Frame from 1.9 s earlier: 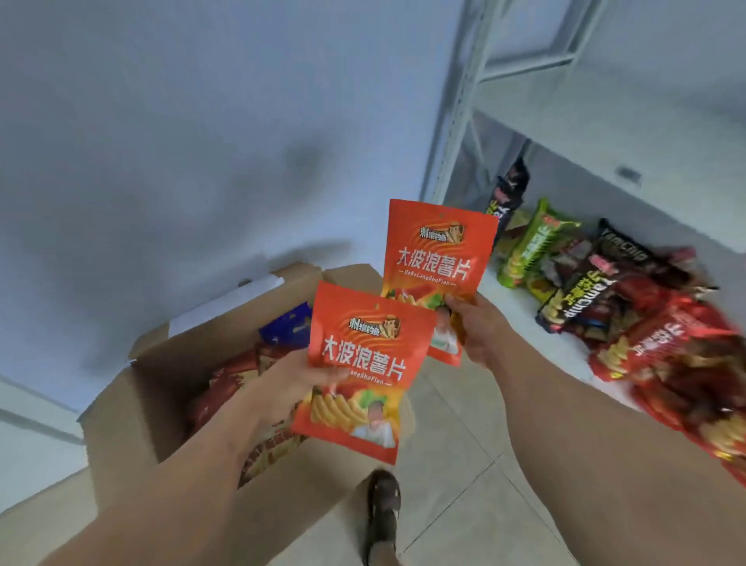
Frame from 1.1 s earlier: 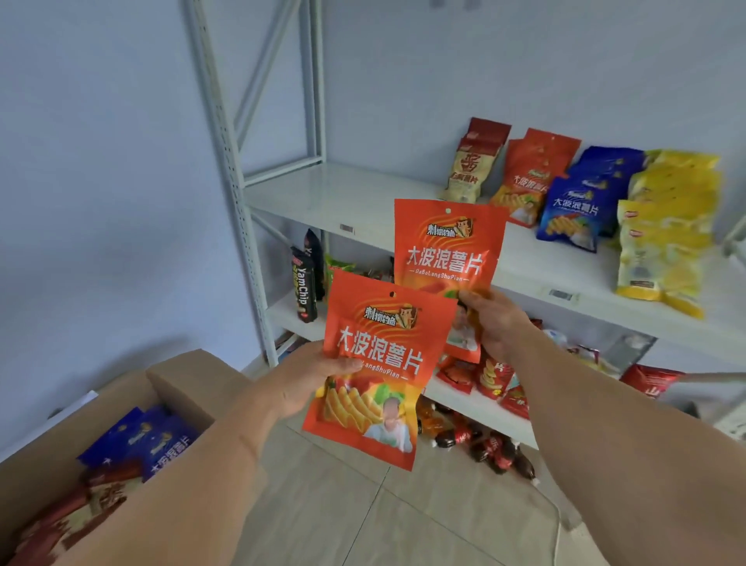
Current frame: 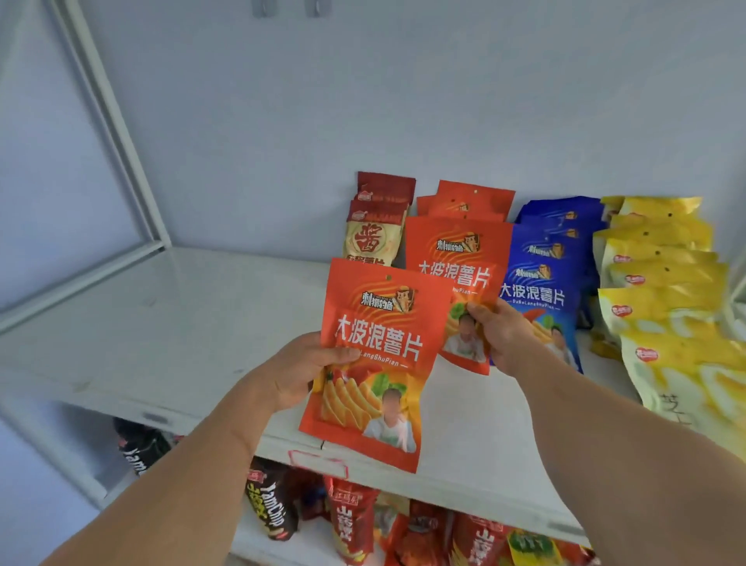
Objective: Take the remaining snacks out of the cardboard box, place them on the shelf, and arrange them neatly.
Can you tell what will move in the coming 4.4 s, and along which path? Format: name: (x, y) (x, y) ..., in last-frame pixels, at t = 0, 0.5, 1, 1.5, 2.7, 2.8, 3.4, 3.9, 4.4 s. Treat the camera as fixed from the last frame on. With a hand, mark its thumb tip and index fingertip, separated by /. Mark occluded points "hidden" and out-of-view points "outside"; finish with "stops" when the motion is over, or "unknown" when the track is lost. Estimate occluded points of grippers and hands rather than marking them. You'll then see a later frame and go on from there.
orange wavy potato chip bag: (455, 292) (457, 281) (458, 286) (466, 257) stops
orange wavy potato chip bag: (375, 362) (400, 315) (408, 306) (431, 297) (453, 301) stops
left hand: (362, 355)/(366, 342) (391, 311)/(393, 306) (402, 303)/(401, 297) (426, 294)/(421, 284) (366, 408)/(356, 402) (324, 474)/(312, 467) unknown
right hand: (467, 302)/(463, 307) (468, 291)/(465, 298) (469, 292)/(483, 287) (487, 314)/(486, 314) (440, 387)/(438, 383) (407, 435)/(403, 427) outside outside outside

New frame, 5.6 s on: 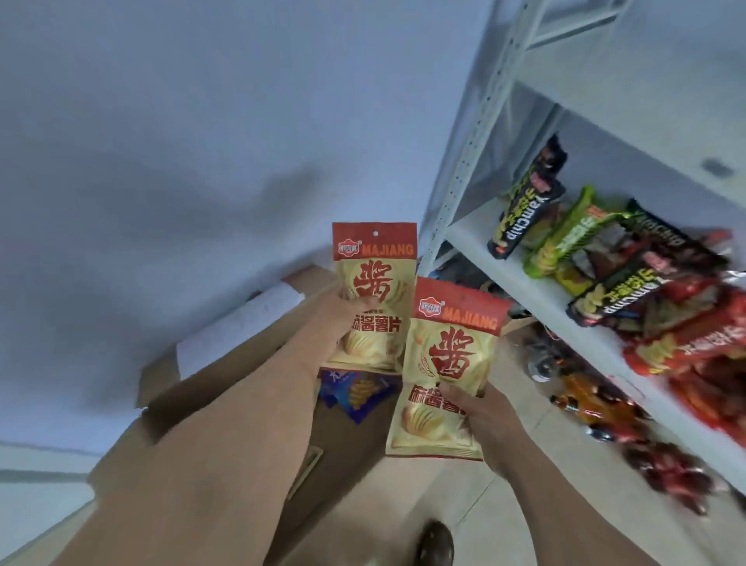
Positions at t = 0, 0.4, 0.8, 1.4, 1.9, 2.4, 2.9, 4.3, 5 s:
cream and red Majiang chip bag: (373, 298) (645, 280) outside outside outside outside outside outside outside
cream and red Majiang chip bag: (448, 369) outside outside outside outside outside outside outside outside
left hand: (383, 302)/(375, 298) (672, 290)/(660, 279) outside outside outside outside outside outside (632, 245)/(613, 244)
right hand: (436, 393)/(437, 384) (731, 443)/(714, 436) outside outside outside outside outside outside (717, 233)/(704, 242)

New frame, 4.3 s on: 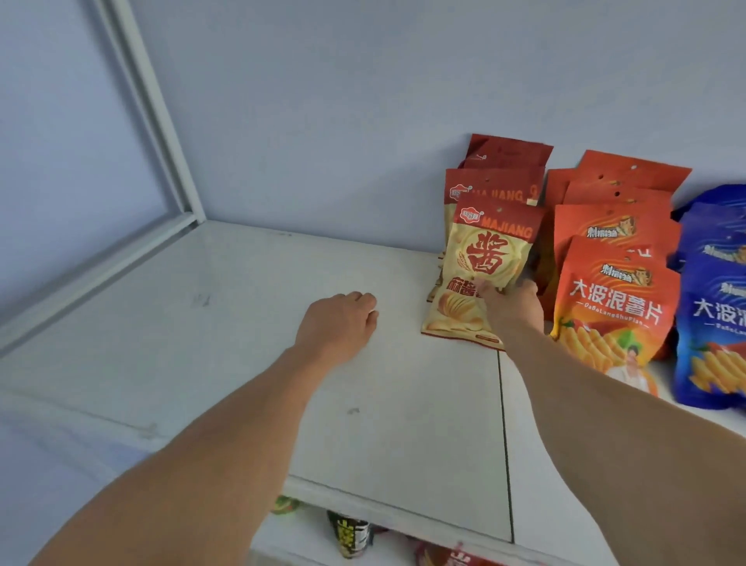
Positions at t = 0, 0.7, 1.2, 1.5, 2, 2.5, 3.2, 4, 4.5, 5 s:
cream and red Majiang chip bag: (481, 270) (452, 224) stops
cream and red Majiang chip bag: hidden hidden hidden hidden outside outside hidden hidden outside (449, 465)
cream and red Majiang chip bag: hidden hidden hidden hidden outside outside hidden hidden outside (577, 341)
left hand: (373, 303)/(368, 300) outside unknown
right hand: (479, 280)/(513, 286) outside unknown

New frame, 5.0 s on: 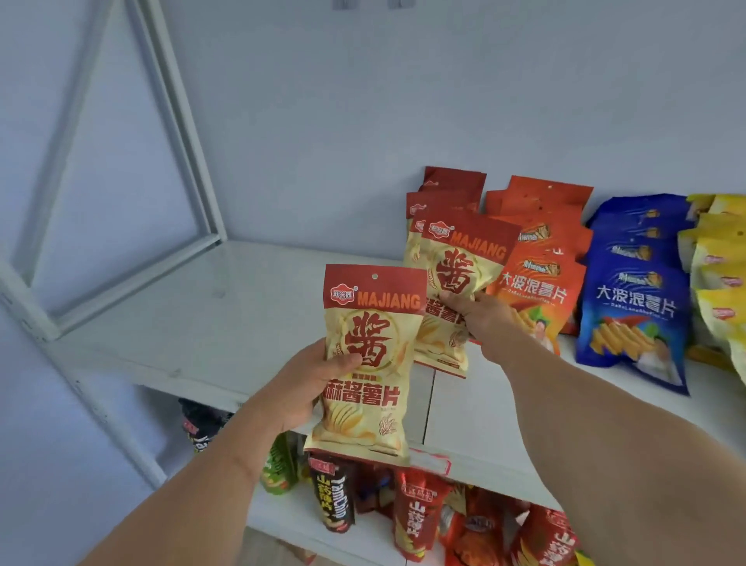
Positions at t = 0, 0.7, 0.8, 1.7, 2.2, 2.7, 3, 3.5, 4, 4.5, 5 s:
cream and red Majiang chip bag: (367, 362) (379, 302) (379, 301) (419, 284) (425, 288) stops
cream and red Majiang chip bag: (455, 287) (440, 278) (440, 277) hidden hidden (451, 301) stops
left hand: (365, 359)/(366, 348) (379, 296)/(380, 292) (379, 294)/(380, 292) (417, 267)/(407, 271) (417, 271)/(394, 269) (315, 441)/(304, 436) outside unknown
right hand: (440, 290)/(449, 296) (427, 279)/(438, 284) (427, 278)/(439, 282) (445, 294)/(442, 321) (439, 293)/(440, 326) (387, 427)/(394, 410) outside outside outside outside outside

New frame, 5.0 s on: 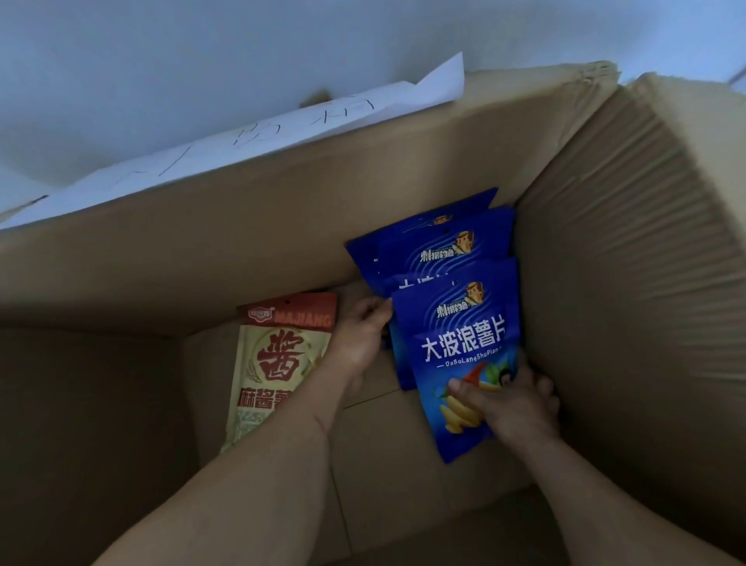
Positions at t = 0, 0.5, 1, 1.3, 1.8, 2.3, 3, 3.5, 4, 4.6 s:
blue wavy potato chip bag: (463, 356) (460, 389) (497, 432) outside hidden hidden hidden hidden hidden hidden
blue wavy potato chip bag: (443, 266) (452, 287) (426, 305) (706, 224) hidden hidden hidden hidden hidden hidden
left hand: (392, 298)/(394, 302) (425, 298)/(417, 295) (399, 304)/(401, 299) (560, 218)/(565, 206) unknown
right hand: (448, 382)/(514, 356) (472, 437)/(477, 417) (524, 490)/(517, 453) outside unknown

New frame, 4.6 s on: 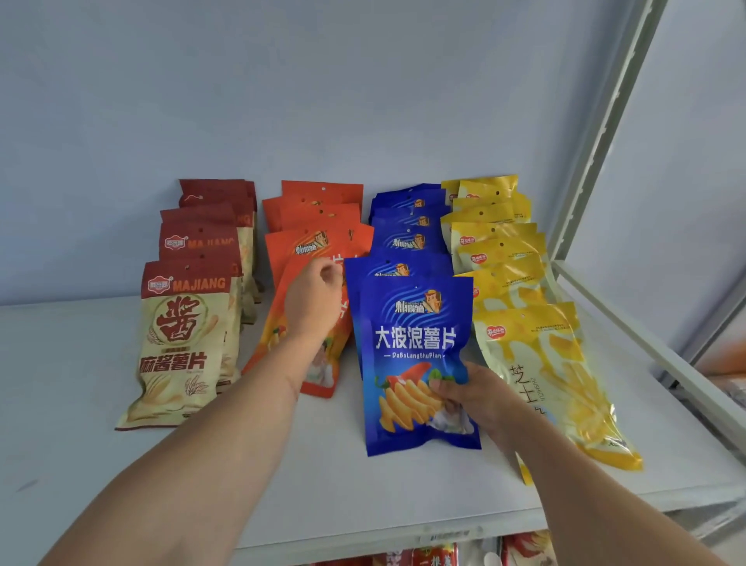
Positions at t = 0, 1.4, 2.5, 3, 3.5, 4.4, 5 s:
left hand: (334, 263)/(335, 264) outside unknown
right hand: (422, 380)/(427, 376) (365, 549)/(362, 528) unknown

